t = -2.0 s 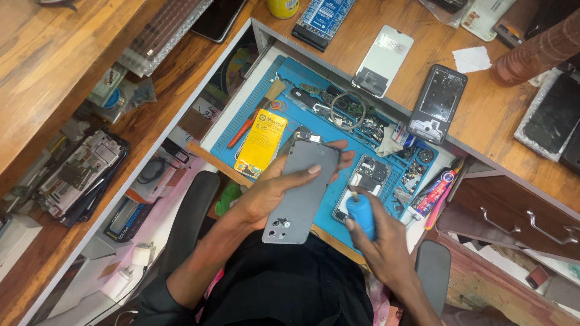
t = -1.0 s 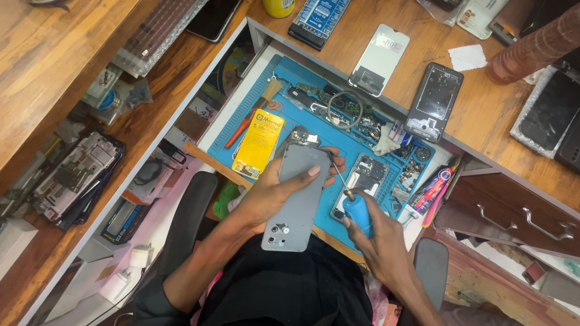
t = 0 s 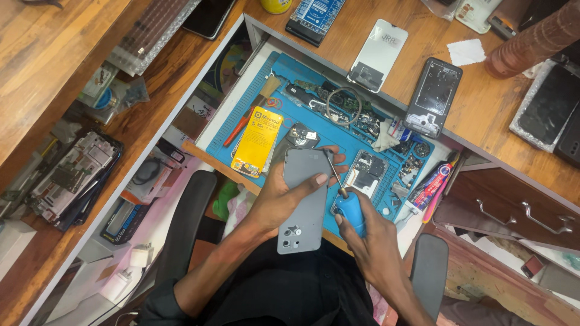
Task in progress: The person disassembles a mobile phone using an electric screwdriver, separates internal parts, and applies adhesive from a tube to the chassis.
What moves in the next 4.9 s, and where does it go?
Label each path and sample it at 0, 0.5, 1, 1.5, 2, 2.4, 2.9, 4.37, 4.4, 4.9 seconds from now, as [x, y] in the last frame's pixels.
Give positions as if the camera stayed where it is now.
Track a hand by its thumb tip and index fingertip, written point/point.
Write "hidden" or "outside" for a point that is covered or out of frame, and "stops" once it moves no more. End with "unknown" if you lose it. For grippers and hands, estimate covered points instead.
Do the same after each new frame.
grey phone back cover: [304, 201] [296, 203] [287, 207] [285, 209] [286, 207] [292, 210] [288, 205] [293, 207] [293, 207] [297, 202]
blue electric screwdriver: [352, 216] [368, 209] [381, 200] [386, 197] [384, 194] [382, 196] [378, 198] [384, 201] [385, 201] [382, 212]
left hand: [327, 178]/[333, 152] [321, 182]/[328, 158] [316, 188]/[329, 162] [313, 189]/[329, 163] [314, 188]/[330, 161] [321, 192]/[338, 164] [317, 186]/[332, 162] [321, 190]/[339, 165] [320, 189]/[338, 163] [324, 183]/[337, 160]
right hand: [337, 216]/[346, 192] [354, 216]/[362, 183] [366, 211]/[373, 172] [372, 210]/[375, 168] [368, 208]/[374, 164] [365, 208]/[374, 162] [365, 210]/[370, 168] [368, 213]/[374, 173] [369, 214]/[374, 174] [366, 219]/[376, 183]

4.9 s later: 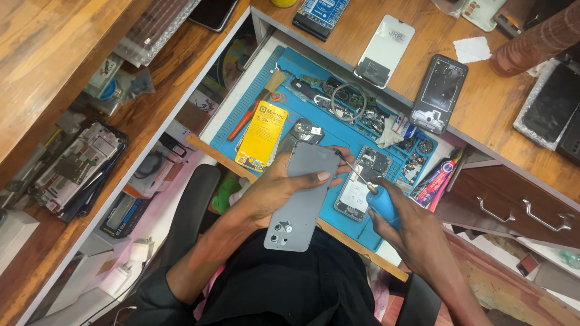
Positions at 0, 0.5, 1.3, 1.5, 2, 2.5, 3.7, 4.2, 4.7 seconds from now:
grey phone back cover: [302, 197] [303, 202] [305, 205] [305, 205] [304, 203] [297, 207] [299, 104] [307, 103] [307, 107]
blue electric screwdriver: [385, 209] [382, 204] [380, 194] [380, 196] [379, 195] [402, 201] [355, 214] [362, 214] [359, 210]
left hand: [329, 179]/[342, 156] [333, 184]/[348, 164] [325, 161]/[351, 170] [325, 161]/[351, 168] [325, 160]/[351, 166] [317, 160]/[343, 151] [328, 121]/[348, 120] [334, 122]/[354, 122] [336, 124]/[354, 125]
right hand: [369, 215]/[380, 180] [366, 214]/[376, 176] [366, 205]/[373, 165] [365, 207]/[373, 168] [364, 207]/[373, 167] [384, 205]/[393, 177] [340, 213]/[339, 184] [347, 212]/[348, 187] [345, 207]/[345, 184]

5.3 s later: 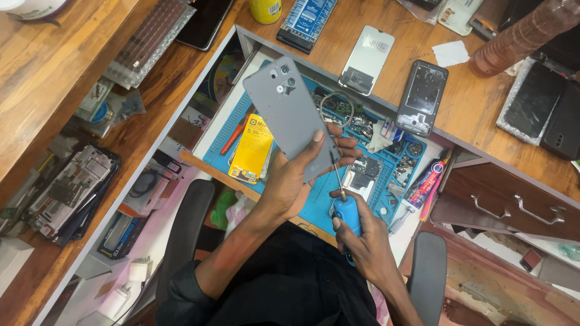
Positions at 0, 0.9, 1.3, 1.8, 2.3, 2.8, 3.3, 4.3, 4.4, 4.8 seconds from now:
grey phone back cover: [291, 120] [295, 132] [294, 133] [286, 128] [287, 131] [291, 121] [300, 129] [308, 128] [312, 132] [326, 158]
blue electric screwdriver: [348, 221] [350, 217] [346, 222] [345, 226] [345, 224] [318, 238] [316, 234] [333, 232] [350, 230] [374, 219]
left hand: [320, 134]/[338, 133] [322, 152]/[333, 134] [317, 146]/[332, 134] [309, 140]/[326, 133] [309, 141]/[325, 135] [251, 124]/[327, 129] [266, 130]/[321, 120] [277, 130]/[329, 119] [301, 134]/[320, 122] [327, 161]/[316, 128]
right hand: [333, 218]/[332, 197] [335, 217]/[339, 191] [331, 218]/[333, 194] [329, 225]/[329, 201] [331, 222]/[331, 197] [301, 238]/[298, 211] [298, 229]/[296, 211] [319, 221]/[312, 198] [344, 215]/[341, 185] [383, 188]/[370, 180]

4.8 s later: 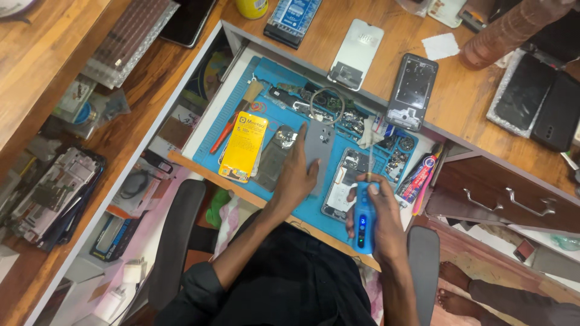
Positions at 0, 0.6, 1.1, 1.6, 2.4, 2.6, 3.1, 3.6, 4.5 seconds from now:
blue electric screwdriver: [364, 217] [345, 225] [330, 217] [350, 244] [370, 245] [363, 257] [472, 132] [464, 108] [462, 109]
left hand: [317, 160]/[305, 127] [345, 157]/[359, 169] [312, 163]/[329, 168] [350, 185]/[359, 186] [363, 145]/[376, 151] [314, 110]/[328, 121] [414, 198]/[416, 207] [446, 247]/[439, 243] [485, 226]/[472, 223]
right hand: [373, 187]/[360, 178] [353, 191]/[336, 195] [315, 203]/[316, 189] [352, 229]/[343, 225] [372, 225]/[356, 222] [364, 225]/[354, 225] [462, 122]/[492, 92] [460, 104]/[483, 73] [448, 107]/[492, 76]

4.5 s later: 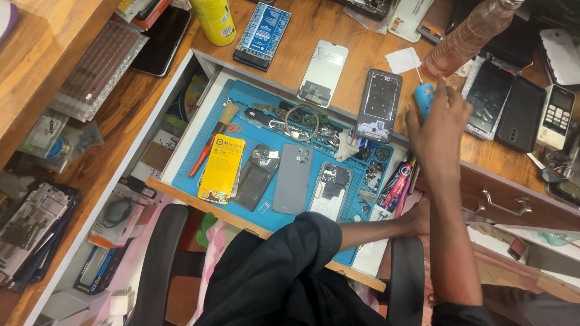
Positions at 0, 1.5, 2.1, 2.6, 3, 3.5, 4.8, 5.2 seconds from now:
left hand: [463, 223]/[451, 220] [232, 180]/[204, 156] [234, 186]/[210, 155] [239, 184]/[221, 153] [237, 178]/[220, 152] [235, 180]/[218, 153] [233, 178]/[205, 156] [232, 179]/[206, 153]
right hand: [410, 110]/[445, 78] [275, 162]/[277, 151] [342, 160]/[344, 153] outside outside [431, 186]/[435, 182] [352, 167]/[357, 159] [350, 167]/[356, 159]

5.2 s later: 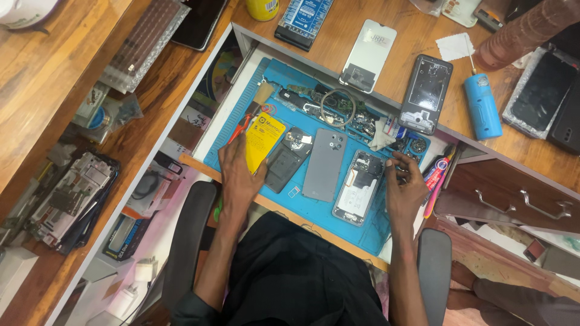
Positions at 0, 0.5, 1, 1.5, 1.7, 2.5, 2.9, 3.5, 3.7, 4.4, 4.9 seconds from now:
grey phone back cover: [324, 165] [324, 165] [324, 165] [324, 165] [324, 165] [324, 165] [324, 165] [324, 165] [327, 162] [300, 162] [255, 153]
red-handled brush: [250, 113] [250, 113] [249, 117] [248, 120] [249, 118] [242, 83] stops
left hand: [264, 162]/[241, 133] [268, 163]/[241, 136] [242, 136]/[233, 126] [243, 136]/[234, 128] [243, 130]/[235, 129] [244, 94]/[235, 88] [245, 91]/[238, 82] [329, 176]/[305, 164] [329, 177]/[309, 171] [300, 174]/[291, 141] [255, 156]/[243, 131]
right hand: [389, 161]/[394, 153] [388, 161]/[394, 154] [387, 162]/[393, 155] [387, 162]/[393, 154] [386, 162]/[392, 154] [386, 162]/[393, 154] [356, 180]/[392, 163] [343, 186]/[401, 159] [347, 183]/[397, 160] [364, 176]/[375, 163] [324, 174]/[326, 169]

